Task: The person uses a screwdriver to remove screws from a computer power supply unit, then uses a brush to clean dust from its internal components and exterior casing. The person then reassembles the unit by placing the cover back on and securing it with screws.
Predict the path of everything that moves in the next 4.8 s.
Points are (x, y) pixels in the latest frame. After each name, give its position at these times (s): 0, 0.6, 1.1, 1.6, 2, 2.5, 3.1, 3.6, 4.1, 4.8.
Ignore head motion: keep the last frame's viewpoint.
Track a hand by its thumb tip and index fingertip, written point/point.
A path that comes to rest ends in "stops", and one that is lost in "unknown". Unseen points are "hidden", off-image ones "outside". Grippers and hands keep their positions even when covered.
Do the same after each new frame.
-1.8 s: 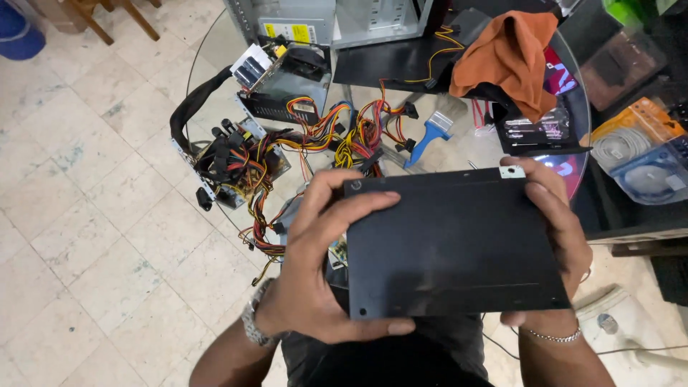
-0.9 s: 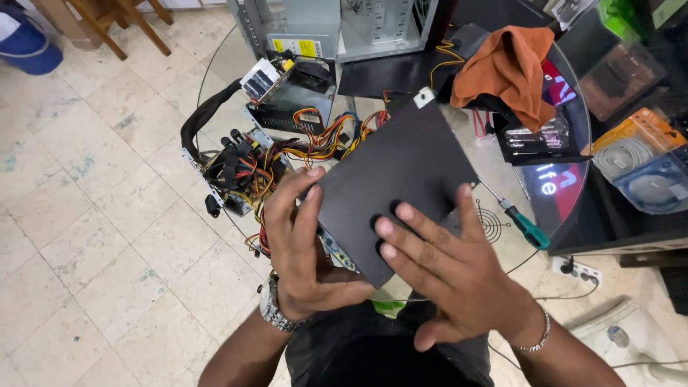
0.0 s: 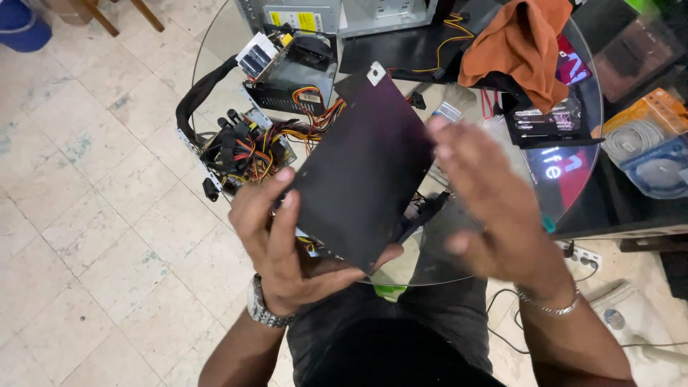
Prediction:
black power supply unit with cover: (360, 172) (364, 181) (349, 159) (380, 187) (384, 200) (380, 206) (374, 205) (379, 205) (370, 199) (375, 196)
left hand: (391, 255)/(291, 194) (377, 269)/(271, 214) (370, 269)/(258, 148) (403, 266)/(333, 185) (403, 269)/(342, 194) (396, 270)/(341, 196) (394, 265)/(305, 194) (380, 263)/(309, 193) (360, 258)/(302, 172) (375, 256)/(309, 168)
right hand: (444, 250)/(426, 170) (409, 292)/(371, 203) (448, 170)/(454, 106) (464, 163)/(445, 136) (458, 183)/(446, 156) (439, 207)/(440, 168) (428, 206)/(430, 166) (438, 201)/(439, 175) (424, 230)/(413, 147) (419, 238)/(403, 160)

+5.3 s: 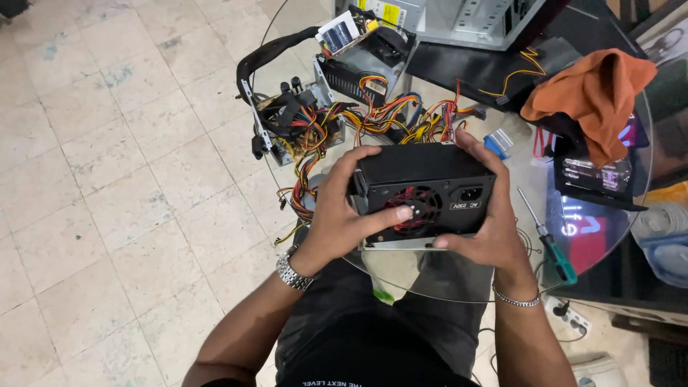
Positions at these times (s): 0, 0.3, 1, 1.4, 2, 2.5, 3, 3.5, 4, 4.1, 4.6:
black power supply unit with cover: (424, 190) (425, 186) (404, 176) (430, 208) (427, 202) (430, 207) (430, 206) (432, 213) (435, 209) stops
left hand: (409, 217)/(375, 145) (427, 224)/(378, 147) (412, 236)/(368, 119) (417, 265)/(432, 144) (398, 245)/(444, 152) (395, 248)/(439, 157) (399, 254)/(437, 173) (399, 255)/(438, 168) (407, 258)/(428, 139) (406, 261)/(426, 141) (401, 254)/(413, 136)
right hand: (432, 244)/(476, 142) (433, 223)/(488, 159) (421, 256)/(457, 213) (429, 277)/(461, 190) (412, 275)/(442, 211) (411, 269)/(444, 222) (425, 273)/(442, 214) (437, 280)/(453, 230) (438, 281)/(484, 196) (439, 282)/(481, 201) (464, 275)/(501, 207)

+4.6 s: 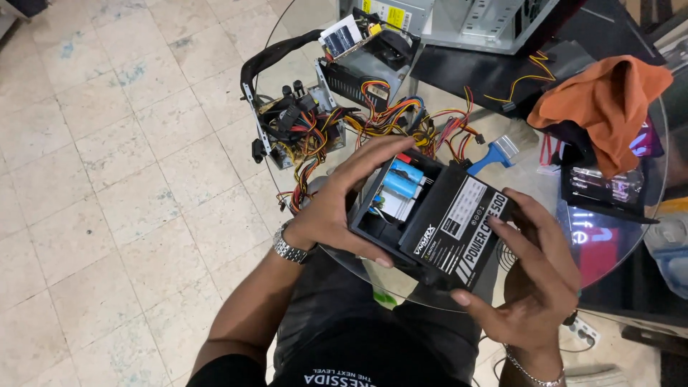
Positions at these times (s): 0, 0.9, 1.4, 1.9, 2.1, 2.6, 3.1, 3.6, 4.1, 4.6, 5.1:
black power supply unit with cover: (430, 220) (431, 222) (443, 224) (450, 230) (453, 231) (455, 230) (455, 234) (421, 238) (400, 219) (444, 206) (424, 201)
left hand: (392, 266)/(406, 146) (417, 285)/(432, 156) (436, 292)/(436, 150) (440, 301)/(436, 157) (444, 300)/(436, 161) (453, 299)/(422, 165) (457, 301)/(427, 169) (399, 274)/(380, 177) (359, 242)/(337, 179) (399, 249)/(383, 171) (393, 250)/(373, 191)
right hand: (456, 289)/(495, 221) (447, 291)/(474, 212) (441, 299)/(505, 215) (473, 296)/(484, 213) (470, 287)/(478, 216) (471, 288)/(496, 210) (467, 307)/(513, 207) (396, 255)/(403, 209) (429, 286)/(489, 218) (445, 253)/(490, 188) (438, 246)/(451, 189)

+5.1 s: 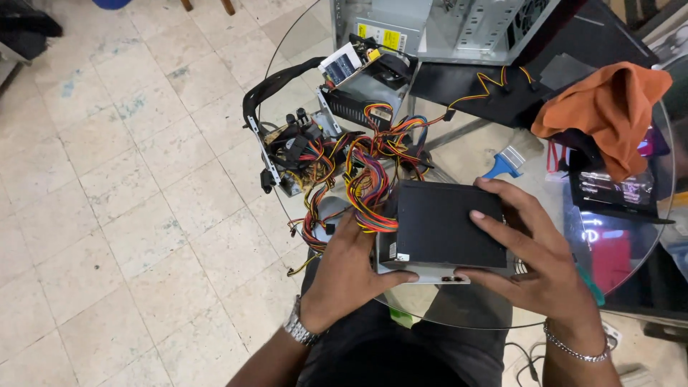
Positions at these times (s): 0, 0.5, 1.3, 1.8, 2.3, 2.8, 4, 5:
black power supply unit with cover: (443, 226) (447, 225) (429, 215) (432, 228) (434, 226) (438, 248) (448, 243) (431, 231)
green-handled screwdriver: (586, 279) (586, 279) (586, 279) (586, 279) (586, 279) (586, 279) (586, 279) (576, 260)
left hand: (415, 277)/(389, 217) (431, 274)/(408, 168) (398, 246)/(394, 148) (393, 231)/(400, 147) (463, 180)/(440, 174) (486, 208)/(432, 173) (477, 115)/(462, 129) (479, 290)/(500, 232)
right hand: (462, 271)/(472, 215) (464, 277)/(484, 209) (432, 259)/(502, 198) (434, 255)/(507, 188) (486, 228)/(482, 221) (490, 245)/(479, 243) (501, 261)/(497, 235) (577, 274)/(595, 265)

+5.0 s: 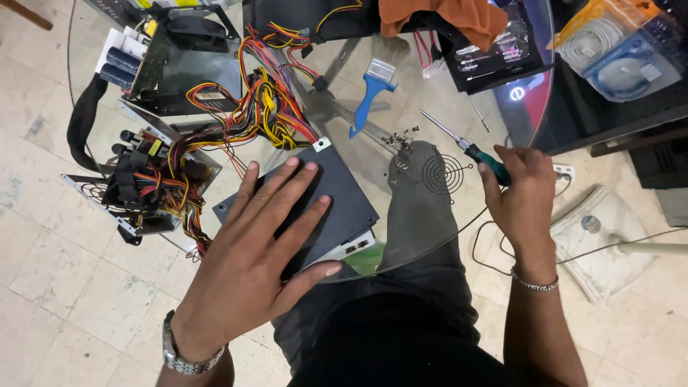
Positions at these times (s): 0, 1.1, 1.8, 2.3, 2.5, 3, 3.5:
green-handled screwdriver: (475, 153) (482, 169) (458, 170) (449, 168) (452, 167) (447, 166) (506, 169)
left hand: (343, 269)/(333, 201) (249, 289)/(233, 261) (248, 286)/(238, 269) (248, 288)/(239, 274) (252, 289)/(241, 274) (253, 288)/(242, 275) (313, 310)/(296, 311)
right hand: (481, 165)/(494, 148) (504, 172)/(533, 156) (472, 177)/(496, 159) (463, 172)/(486, 153) (467, 171)/(491, 151) (459, 171)/(482, 150) (556, 172)/(571, 151)

